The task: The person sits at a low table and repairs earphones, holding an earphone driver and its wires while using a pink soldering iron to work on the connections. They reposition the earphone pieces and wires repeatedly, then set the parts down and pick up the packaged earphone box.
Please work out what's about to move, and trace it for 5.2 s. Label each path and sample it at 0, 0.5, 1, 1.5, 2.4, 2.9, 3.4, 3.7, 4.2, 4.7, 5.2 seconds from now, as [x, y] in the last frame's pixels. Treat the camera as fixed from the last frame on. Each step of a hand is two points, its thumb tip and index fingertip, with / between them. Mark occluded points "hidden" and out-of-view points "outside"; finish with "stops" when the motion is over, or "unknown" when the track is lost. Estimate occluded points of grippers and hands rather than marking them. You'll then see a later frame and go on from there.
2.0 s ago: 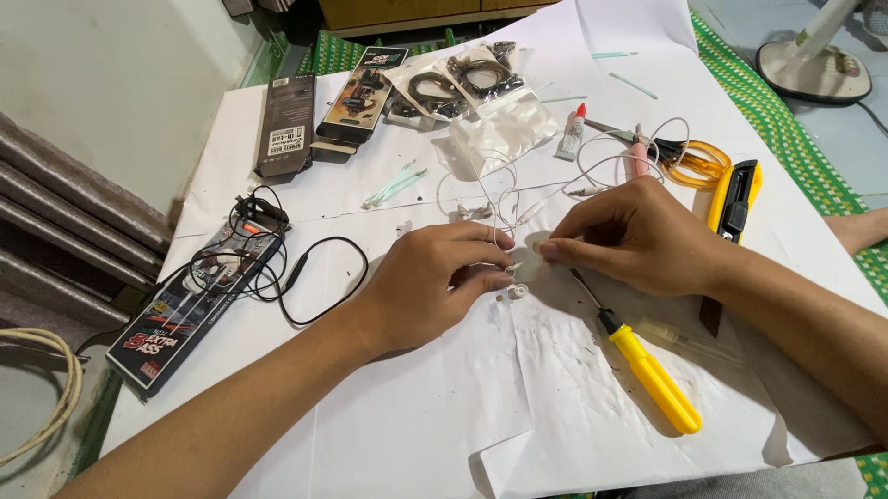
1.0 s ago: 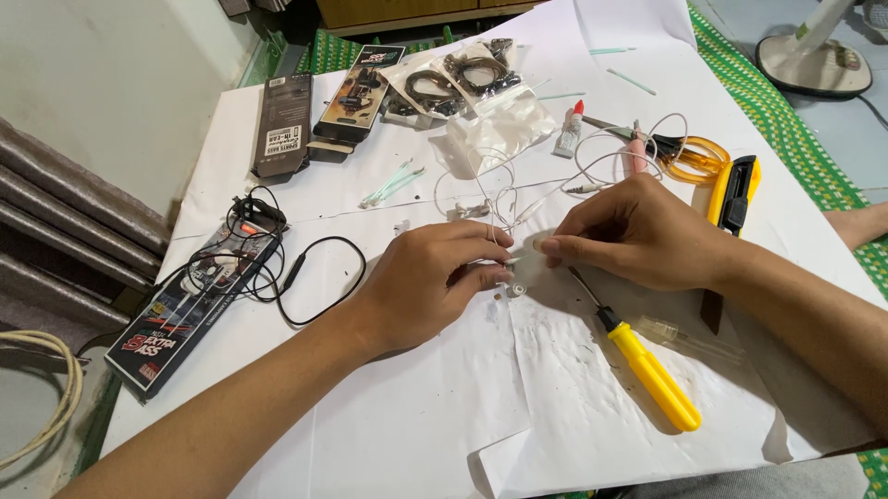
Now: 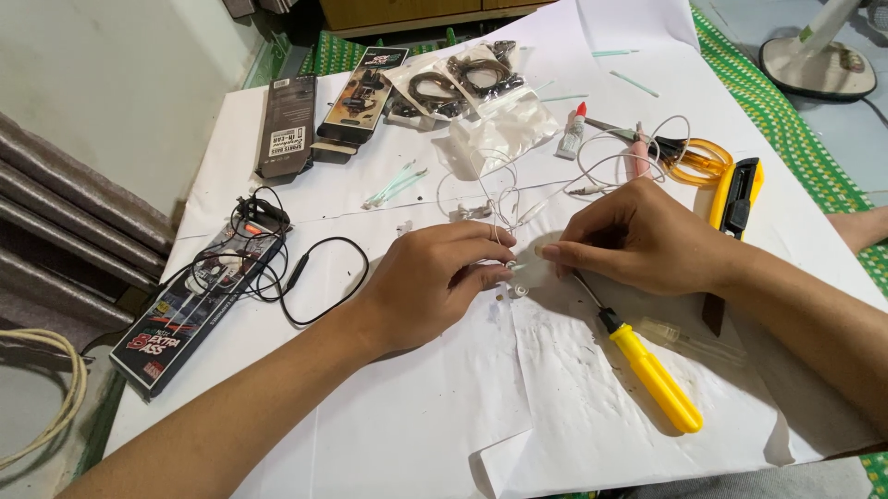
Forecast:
mint green cotton swab: [530, 261] [527, 257] [530, 261] [529, 255] [539, 238] [531, 255] [529, 252] [541, 241] [527, 255] stops
right hand: [557, 255]/[560, 277] [554, 251]/[556, 273] [558, 258]/[558, 276] [558, 248]/[557, 265] [560, 231]/[562, 260] [555, 249]/[555, 269] [553, 248]/[553, 263] [560, 245]/[560, 254] [557, 261]/[557, 261] stops

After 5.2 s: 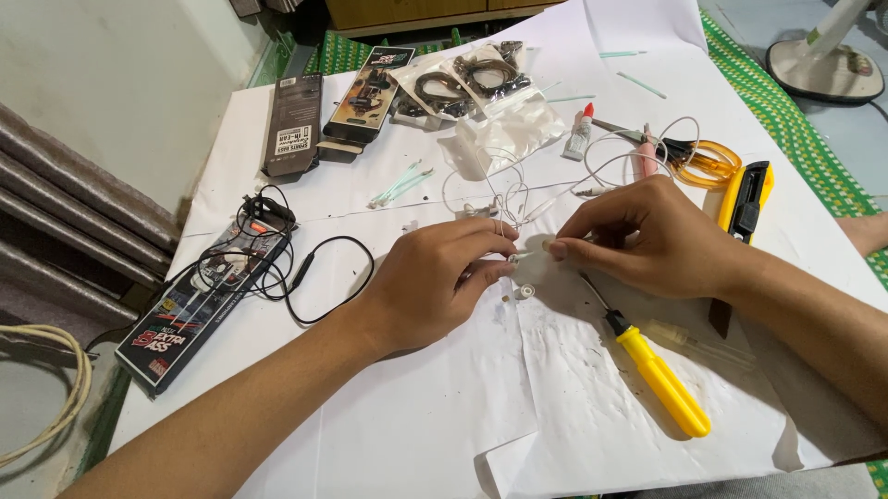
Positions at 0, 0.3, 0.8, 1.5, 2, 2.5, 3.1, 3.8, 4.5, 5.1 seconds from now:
white wired earphones: [519, 219] [519, 220] [514, 210] [502, 214] [489, 211] [516, 202] [534, 224] [528, 239] [519, 247] [520, 250]
small round earbud driver piece: hidden hidden hidden [456, 232] [458, 223] [461, 228] [496, 262] [490, 252] [497, 265] [498, 271]
left hand: [502, 269]/[510, 255] [499, 269]/[508, 255] [490, 242]/[493, 227] [442, 190]/[425, 229] [450, 231]/[453, 218] [463, 243]/[453, 230] [510, 272]/[497, 257] [501, 261]/[490, 244] [500, 271]/[497, 256] [503, 279]/[495, 265]
right hand: [562, 259]/[559, 258] [562, 264]/[555, 260] [562, 253]/[559, 251] [562, 237]/[553, 213] [511, 222]/[519, 218] [532, 192]/[523, 196] [537, 228]/[528, 235] [534, 256]/[522, 252] [523, 264]/[516, 258] [521, 270]/[519, 272]

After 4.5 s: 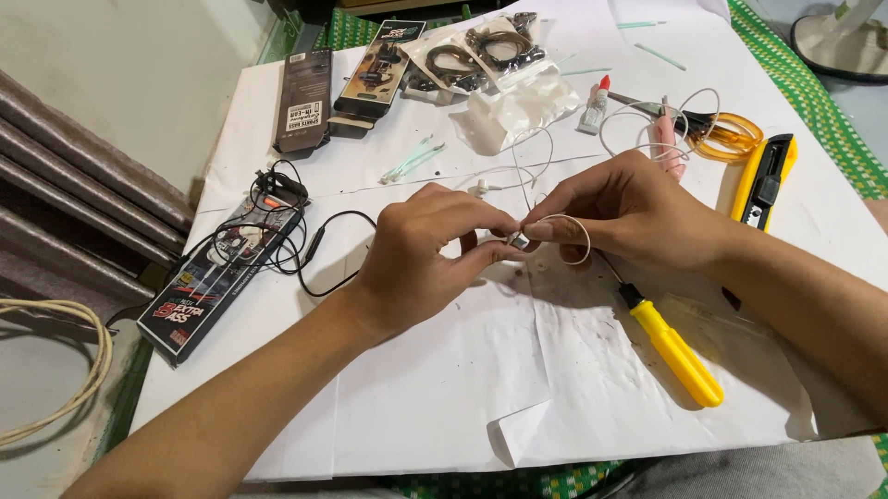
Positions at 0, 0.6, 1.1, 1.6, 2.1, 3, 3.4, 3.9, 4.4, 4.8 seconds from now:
white wired earphones: [537, 222] [538, 224] [536, 224] [536, 226] [537, 229] [537, 233] [550, 215] [578, 208] stops
small round earbud driver piece: [513, 240] [514, 246] [510, 245] [512, 248] [515, 255] [513, 256] [505, 227] [490, 214] [487, 219] [484, 224]
pink soldering iron: [666, 140] [666, 140] [666, 140] [666, 140] [666, 140] [666, 140] [666, 140] [666, 140] [686, 144] [655, 140]
left hand: [517, 246]/[514, 231] [519, 254]/[512, 240] [522, 253]/[517, 238] [519, 254]/[514, 240] [521, 271]/[508, 264] [510, 264]/[512, 256] [509, 242]/[500, 237] [482, 223]/[480, 234] [491, 219]/[473, 242] [522, 247]/[479, 242]
right hand: [540, 240]/[533, 235] [537, 246]/[535, 248] [538, 255]/[535, 248] [538, 266]/[537, 253] [540, 270]/[533, 261] [539, 270]/[526, 259] [568, 235]/[558, 215] [672, 168]/[672, 152] [677, 115]/[706, 119] [644, 164]/[660, 108]

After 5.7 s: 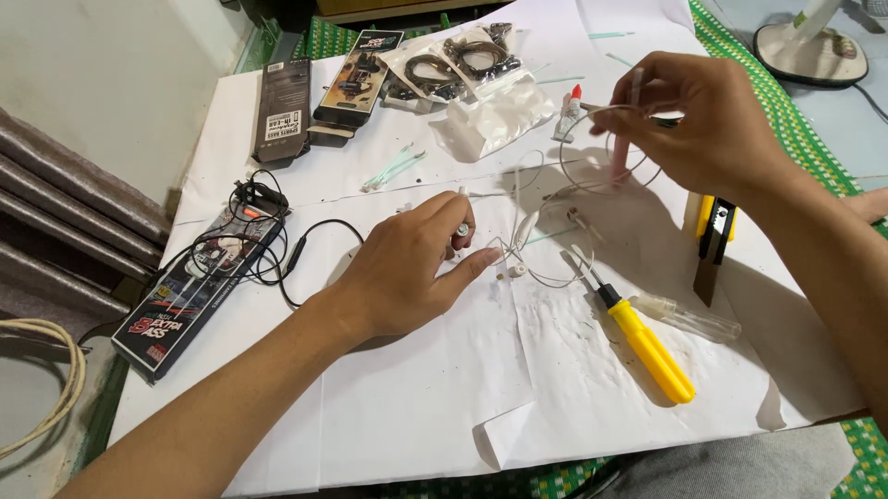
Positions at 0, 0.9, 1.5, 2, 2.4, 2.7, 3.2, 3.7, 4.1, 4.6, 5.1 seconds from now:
white wired earphones: [541, 208] [539, 211] [509, 191] stops
small round earbud driver piece: [462, 229] [462, 230] [461, 218] [475, 236] [483, 250] [481, 247] [479, 242] [479, 243] [479, 250] stops
pink soldering iron: [623, 139] [631, 156] [596, 179] [568, 197] [545, 213] [534, 218] [539, 229] [543, 228] [549, 239] [550, 243] [546, 250]
left hand: [494, 254]/[458, 249] [484, 252]/[459, 247] [474, 242]/[468, 232] [478, 251]/[479, 245] [487, 265]/[486, 257] [488, 263]/[479, 261] [487, 256]/[482, 255] [489, 258]/[479, 253] [478, 258]/[478, 260] [483, 263]/[478, 262] [472, 260]/[479, 258]
right hand: [602, 126]/[614, 117] [662, 63]/[582, 147] [785, 51]/[767, 111] [540, 212]/[518, 184] [522, 234]/[497, 202] [528, 224]/[496, 207] [532, 256]/[514, 242] [529, 253]/[513, 236] [528, 265]/[510, 250] [526, 268]/[515, 259] [526, 274]/[511, 266]

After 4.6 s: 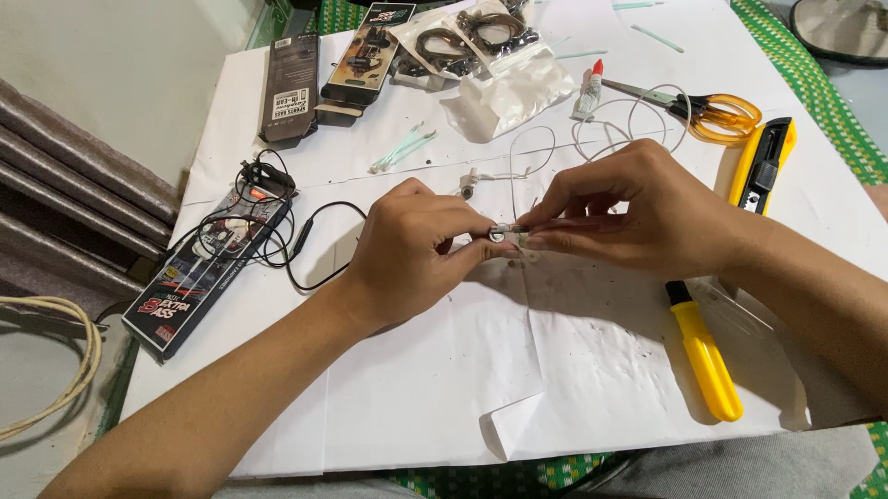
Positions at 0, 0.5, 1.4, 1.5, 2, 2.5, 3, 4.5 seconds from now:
pink soldering iron: [577, 223] [570, 230] [577, 201] [570, 215] [561, 223] stops
right hand: [544, 250]/[533, 240] [545, 256]/[529, 247] [543, 221]/[545, 201] [540, 240]/[542, 224] [537, 249]/[529, 212] [540, 237]/[550, 231] [543, 236]/[546, 239] [542, 250]/[539, 243]

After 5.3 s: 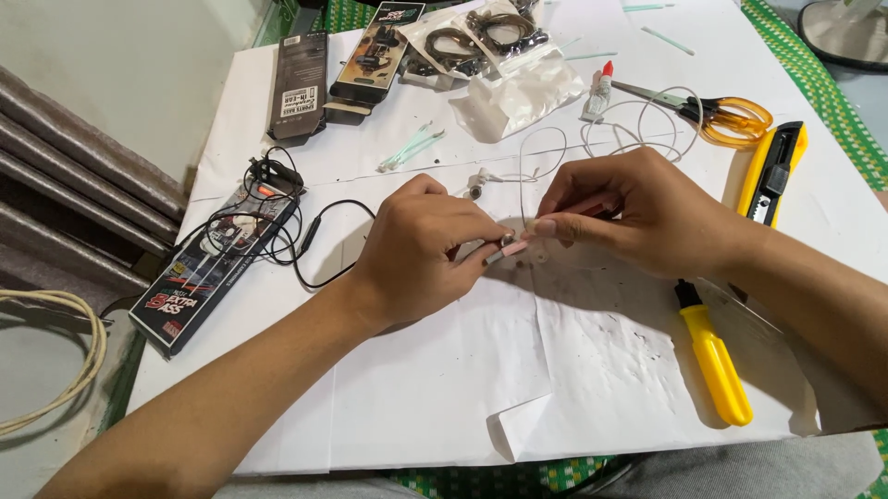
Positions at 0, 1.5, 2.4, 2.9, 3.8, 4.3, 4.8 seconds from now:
white wired earphones: [538, 169] [538, 169] [538, 169] [538, 169] [538, 169] [551, 201] [551, 203]
small round earbud driver piece: [508, 238] [507, 224] hidden hidden [471, 268] stops
pink soldering iron: [572, 219] [570, 211] [569, 212] [572, 207] [613, 130] [614, 115] [610, 119]
left hand: [494, 245]/[504, 248] [500, 245]/[519, 217] [517, 244]/[517, 228] [512, 240]/[513, 221] [458, 197]/[466, 172] [467, 213]/[478, 192] [463, 209]/[476, 191]
right hand: [549, 241]/[545, 236] [542, 223]/[539, 235] [539, 232]/[533, 229] [543, 225]/[535, 224] [628, 111]/[611, 163] [635, 96]/[604, 142] [628, 99]/[602, 149]

